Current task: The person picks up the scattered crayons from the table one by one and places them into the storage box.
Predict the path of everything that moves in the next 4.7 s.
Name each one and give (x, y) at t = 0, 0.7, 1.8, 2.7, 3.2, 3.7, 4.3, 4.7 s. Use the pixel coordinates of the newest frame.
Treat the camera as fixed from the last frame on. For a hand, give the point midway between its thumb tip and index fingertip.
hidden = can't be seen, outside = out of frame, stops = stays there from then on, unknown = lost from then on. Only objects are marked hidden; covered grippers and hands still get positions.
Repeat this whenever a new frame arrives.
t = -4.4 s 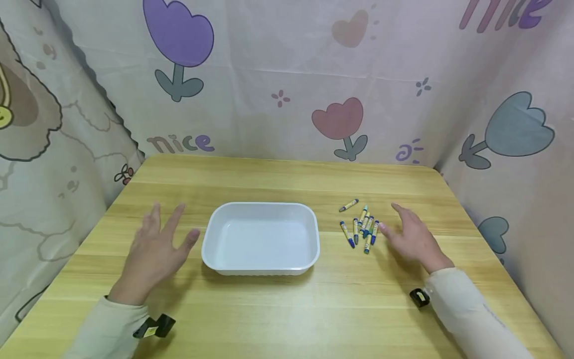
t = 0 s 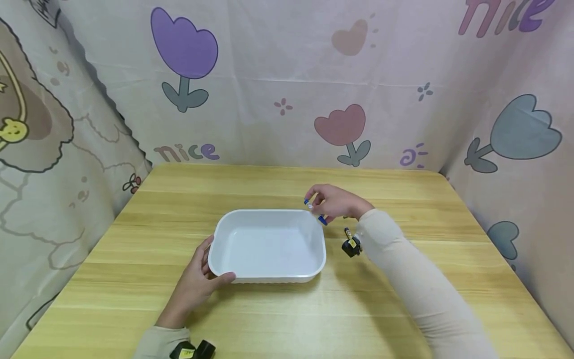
blue crayon with yellow wrapper: (316, 211) (299, 221) (280, 241) (281, 248) (278, 258) stops
right hand: (302, 207) (284, 220) (267, 242) (270, 246) (268, 227) (300, 203) (345, 210) (360, 216)

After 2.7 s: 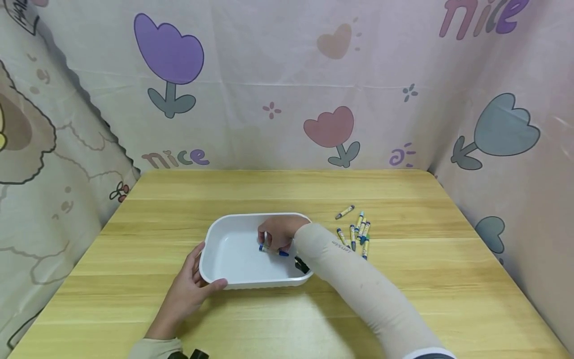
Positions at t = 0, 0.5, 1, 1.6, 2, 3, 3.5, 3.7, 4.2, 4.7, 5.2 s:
dark blue crayon with yellow wrapper: hidden hidden hidden hidden (365, 231) (365, 231) (365, 230) (368, 229) (369, 223) (360, 212) (348, 208)
right hand: (263, 250) (260, 231) (291, 206) (337, 211) (351, 217) (362, 228) (362, 228) (365, 223) (363, 213) (352, 206) (338, 203)

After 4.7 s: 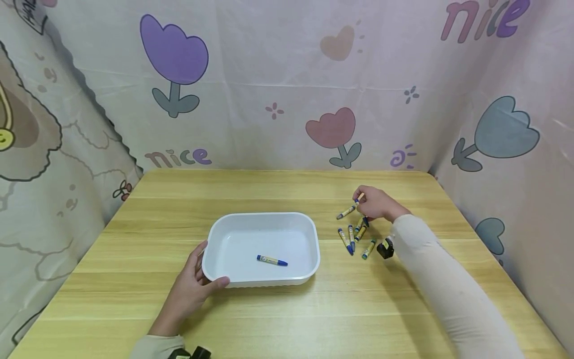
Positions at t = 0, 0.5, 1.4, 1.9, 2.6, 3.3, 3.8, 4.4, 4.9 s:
dark blue crayon with yellow wrapper: (361, 212) (350, 208) (316, 209) (300, 218) (283, 233) (283, 246) (280, 253) stops
right hand: (353, 206) (340, 203) (302, 203) (284, 215) (266, 233) (268, 248) (268, 246) (275, 225) (304, 209)

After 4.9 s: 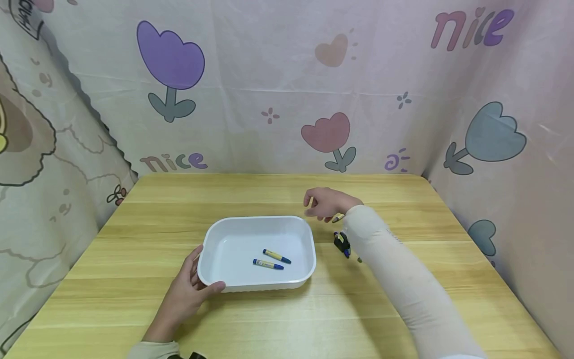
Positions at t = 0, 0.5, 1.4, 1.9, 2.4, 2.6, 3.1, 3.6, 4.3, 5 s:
light blue crayon with yellow wrapper: hidden hidden (355, 225) (354, 225) (353, 219) (351, 217) (342, 214) (325, 217) (297, 220) (285, 227)
right hand: (300, 212) (326, 212) (352, 226) (351, 225) (349, 213) (345, 211) (332, 209) (310, 212) (281, 218) (266, 228)

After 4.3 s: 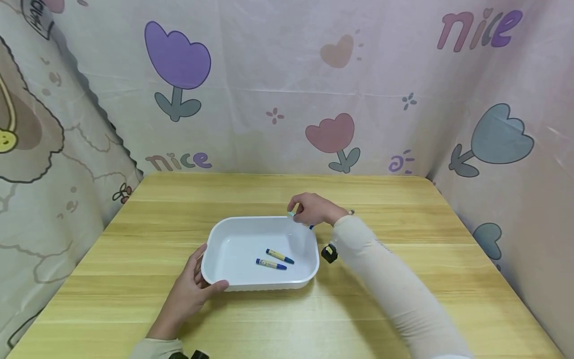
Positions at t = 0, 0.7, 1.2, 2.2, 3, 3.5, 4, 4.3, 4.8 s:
light blue crayon with yellow wrapper: (301, 220) (289, 228) (282, 239) (281, 249) stops
right hand: (285, 218) (270, 228) (265, 242) (267, 231) (302, 210) (323, 208) (340, 214) (342, 219) (339, 208)

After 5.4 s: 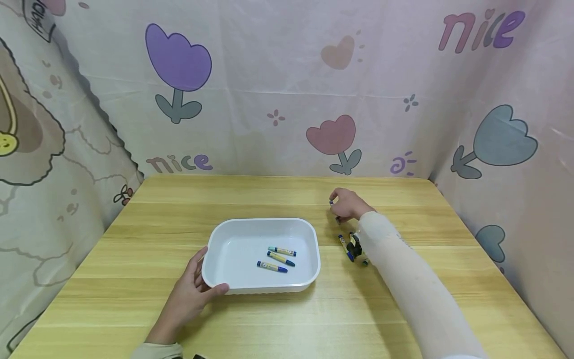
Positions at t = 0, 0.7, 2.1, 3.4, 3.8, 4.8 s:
gray-blue crayon with yellow wrapper: (335, 211) (320, 209) (283, 231) (279, 250) stops
right hand: (328, 205) (309, 204) (267, 231) (266, 249) (265, 241) (317, 215)

